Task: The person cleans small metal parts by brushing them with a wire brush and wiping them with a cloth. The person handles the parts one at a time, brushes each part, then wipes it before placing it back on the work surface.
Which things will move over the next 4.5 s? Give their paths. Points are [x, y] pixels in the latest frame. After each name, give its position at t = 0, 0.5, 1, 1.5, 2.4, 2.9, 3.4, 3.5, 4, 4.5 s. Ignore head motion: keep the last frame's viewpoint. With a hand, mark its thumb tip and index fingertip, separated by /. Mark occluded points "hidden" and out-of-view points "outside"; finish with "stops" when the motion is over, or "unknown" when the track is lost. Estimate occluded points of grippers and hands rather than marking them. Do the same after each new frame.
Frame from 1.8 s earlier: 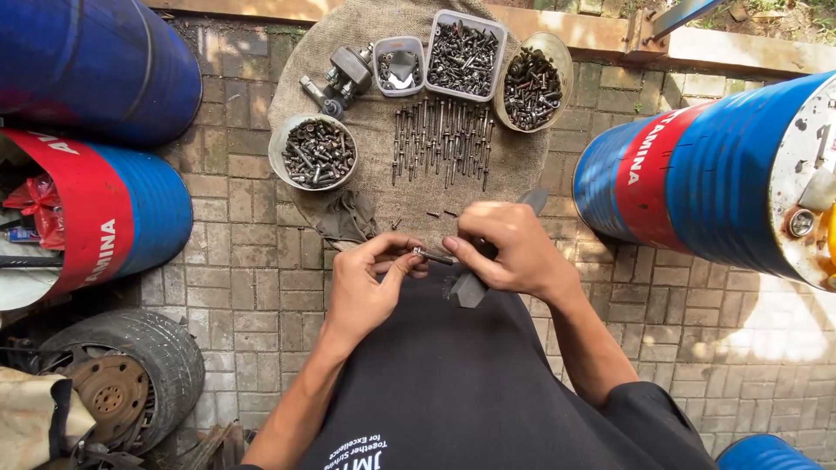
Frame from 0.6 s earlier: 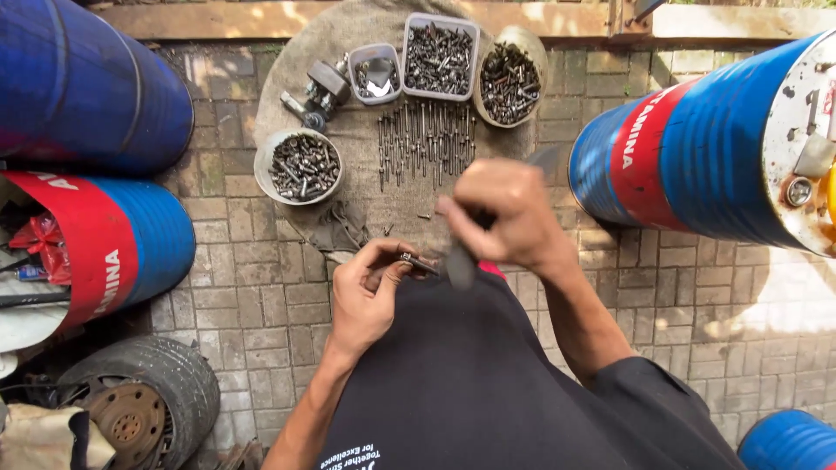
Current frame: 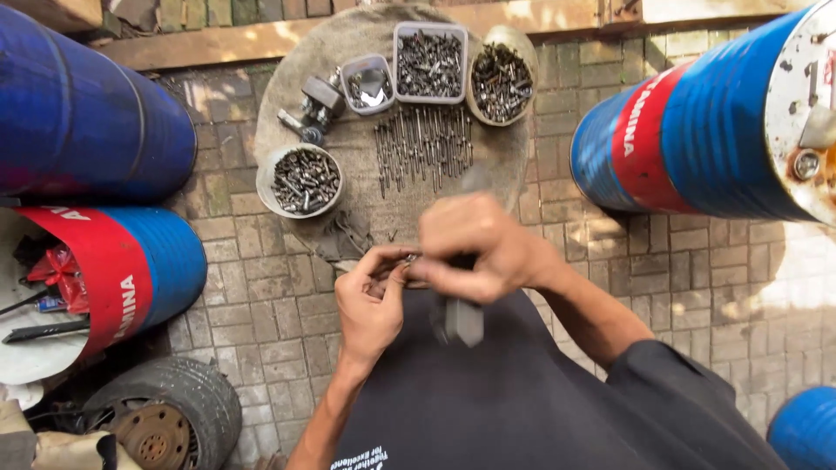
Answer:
grey-handled wire brush: [468, 268] [480, 238] [473, 182] [474, 219] [505, 201] stops
dirty grey cloth: [345, 238] [345, 238] [345, 238] [345, 238] [347, 249] [353, 271] [344, 284] [333, 281] [317, 251] [347, 237]
long metal bolt: [413, 260] [422, 266] [404, 259] [359, 240] [355, 240] [367, 255] [362, 259] [356, 255] [362, 247] [399, 239]
left hand: [400, 257]/[410, 251] [406, 260]/[415, 252] [386, 253]/[391, 246] [357, 240]/[356, 225] [362, 240]/[356, 230] [369, 254]/[359, 250] [362, 257]/[356, 252] [353, 254]/[344, 248] [355, 243]/[348, 237] [390, 228]/[384, 224]
right hand: [409, 266]/[445, 279] [429, 211]/[467, 233] [450, 144]/[483, 169] [468, 184]/[467, 203] [440, 217]/[438, 214] [373, 270]/[371, 254] [370, 251]/[371, 262] [358, 238]/[355, 250] [360, 255]/[360, 248] [393, 249]/[390, 234]

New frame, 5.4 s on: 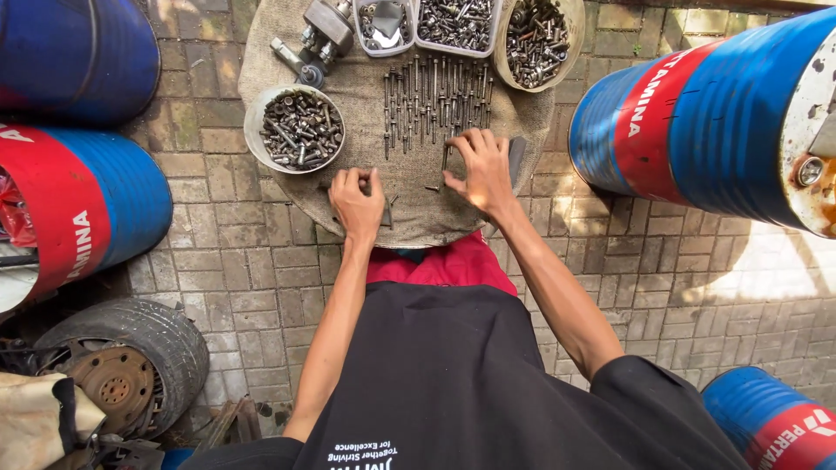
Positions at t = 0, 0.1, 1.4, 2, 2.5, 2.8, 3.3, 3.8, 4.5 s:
grey-handled wire brush: [515, 163] [515, 163] [515, 163] [515, 163] [505, 179] [508, 180] [539, 187] [538, 189] [504, 204]
short metal bolt: [395, 200] [395, 200] [395, 200] [395, 200] [395, 200] [395, 200] [377, 207] [416, 216] [451, 237]
left hand: [374, 170]/[369, 179] [376, 176]/[367, 183] [379, 174]/[370, 184] [400, 181]/[394, 189] [389, 203]/[380, 201] [397, 205]/[390, 202] [382, 208]/[379, 200] [423, 226]/[419, 201] [452, 238]/[453, 230]
right hand: [446, 171]/[448, 144] [448, 157]/[449, 132] [448, 158]/[449, 129] [489, 181]/[495, 177] [494, 182]/[524, 162] [501, 174]/[523, 170] [560, 173]/[555, 162] [572, 159]/[534, 174] [510, 197]/[513, 207]

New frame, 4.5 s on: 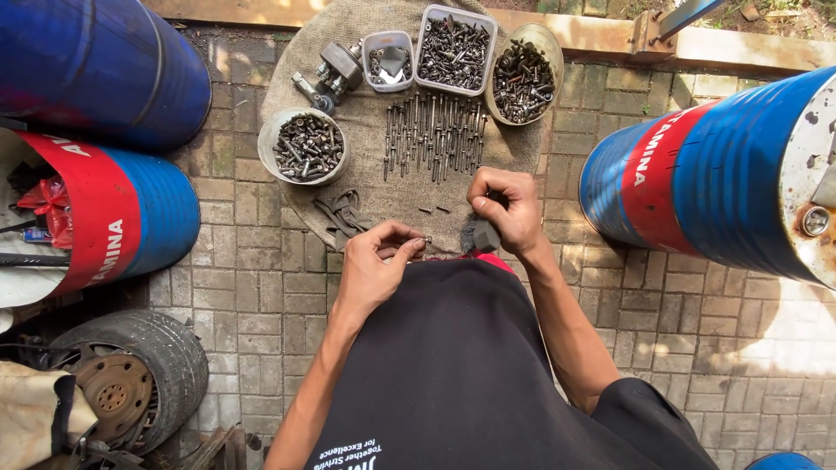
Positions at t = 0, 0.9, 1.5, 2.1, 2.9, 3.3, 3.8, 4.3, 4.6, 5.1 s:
grey-handled wire brush: [485, 225] [491, 182] [477, 219] [471, 221] [474, 237] [485, 255] [486, 239] [485, 248] [459, 282] [461, 278]
short metal bolt: [423, 243] [429, 246] [422, 247] [426, 264] hidden hidden [427, 268] [424, 267] hidden hidden
left hand: [421, 240]/[422, 234] [424, 237]/[429, 239] [418, 239]/[422, 239] [427, 258]/[429, 256] [415, 274]/[429, 262] [409, 262]/[420, 257] [412, 265]/[426, 265] [405, 261]/[422, 265] [404, 269]/[411, 266] [392, 274]/[410, 264]
right hand: [469, 201]/[476, 214] [452, 180]/[479, 191] [434, 230]/[457, 243] [429, 237]/[463, 252] [420, 264]/[428, 265] [438, 300]/[479, 279] [429, 252]/[486, 249] [432, 264]/[494, 257] [409, 334]/[448, 314] [407, 338]/[456, 311]

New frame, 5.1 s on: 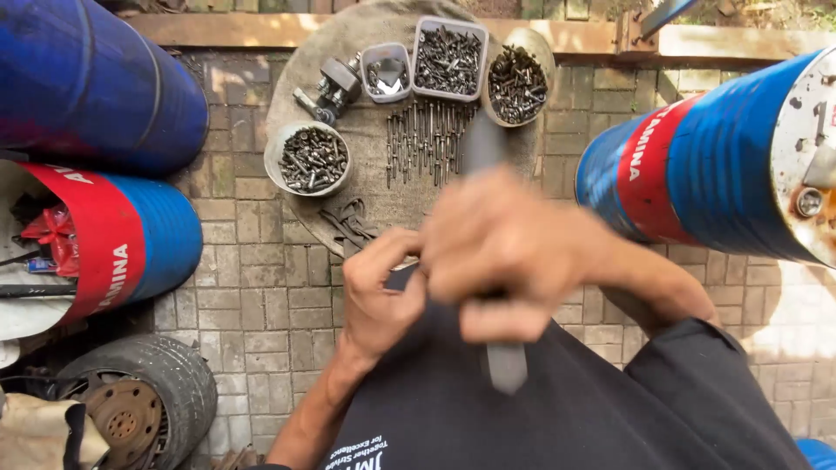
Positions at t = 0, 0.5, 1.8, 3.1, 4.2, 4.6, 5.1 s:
grey-handled wire brush: [494, 255] [498, 256] [504, 259] [478, 234] [465, 186] [457, 192] [460, 219]
left hand: [414, 266]/[432, 256] [432, 262]/[439, 267] [442, 251]/[443, 265] [428, 232]/[429, 242] [431, 201]/[442, 214] [432, 209]/[439, 210] [428, 211]/[430, 209]
right hand: [448, 313]/[488, 290] [454, 275]/[501, 268] [463, 285]/[510, 273] [433, 263]/[458, 265] [430, 197]/[467, 206] [434, 193]/[457, 199] [445, 214]/[463, 215]

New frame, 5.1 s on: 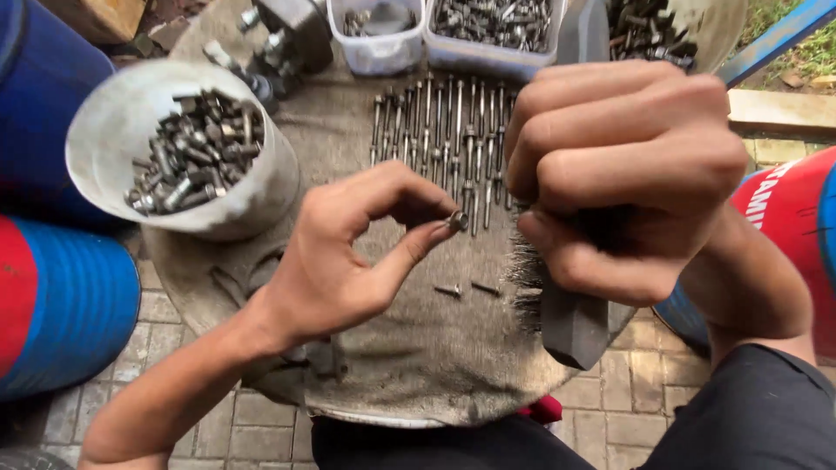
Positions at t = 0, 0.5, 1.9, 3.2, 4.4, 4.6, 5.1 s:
grey-handled wire brush: [572, 222] [539, 323] [398, 304] hidden hidden hidden hidden
dirty grey cloth: [281, 320] [281, 320] [281, 320] [341, 334] [366, 296] [380, 298] [369, 324]
short metal bolt: [457, 222] [458, 228] [393, 173] [332, 135] hidden hidden [308, 209]
left hand: [450, 225]/[454, 218] [447, 224]/[456, 227] [377, 173]/[387, 163] [325, 133]/[313, 131] [335, 203]/[348, 193] [322, 278]/[312, 187] [322, 221]/[324, 214]
right hand: [520, 200]/[579, 214] [494, 287]/[501, 286] [396, 291]/[460, 286] [416, 244]/[435, 229] [345, 247]/[347, 199] [380, 256]/[363, 213] [358, 279]/[347, 221]

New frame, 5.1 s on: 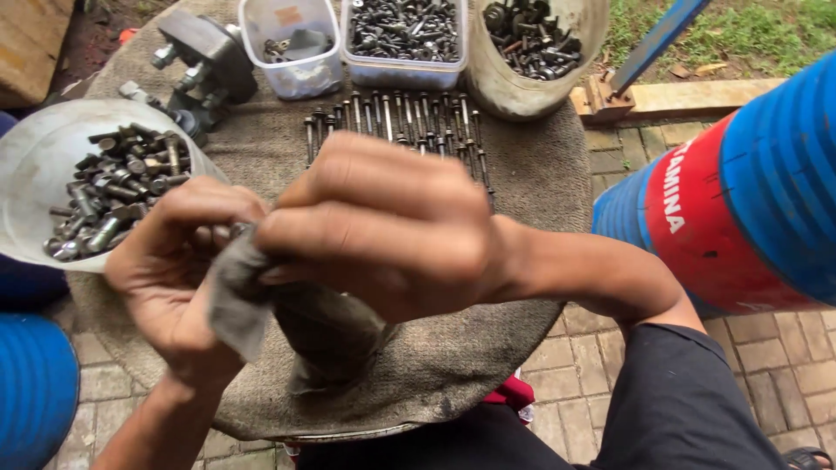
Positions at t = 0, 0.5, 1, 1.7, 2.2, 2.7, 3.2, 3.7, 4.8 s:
dirty grey cloth: [298, 313] [218, 225] [134, 264] [223, 324] stops
short metal bolt: [240, 231] [262, 221] [370, 222] [433, 223] [389, 167] [390, 176] [405, 190] [402, 180] [402, 180]
left hand: [254, 239]/[259, 235] [232, 191]/[273, 251] [93, 216]/[144, 234] [234, 269]/[230, 283] [234, 277]/[234, 292] [227, 271]/[227, 289] [225, 268]/[225, 289] [226, 264]/[225, 282] [221, 261]/[220, 282]
right hand: [278, 272]/[264, 226] [406, 289]/[354, 233] [331, 268]/[327, 263] [408, 215]/[414, 215] [386, 188]/[380, 149] [398, 196]/[391, 151] [413, 217]/[402, 165] [410, 210]/[403, 155] [422, 206]/[415, 141]

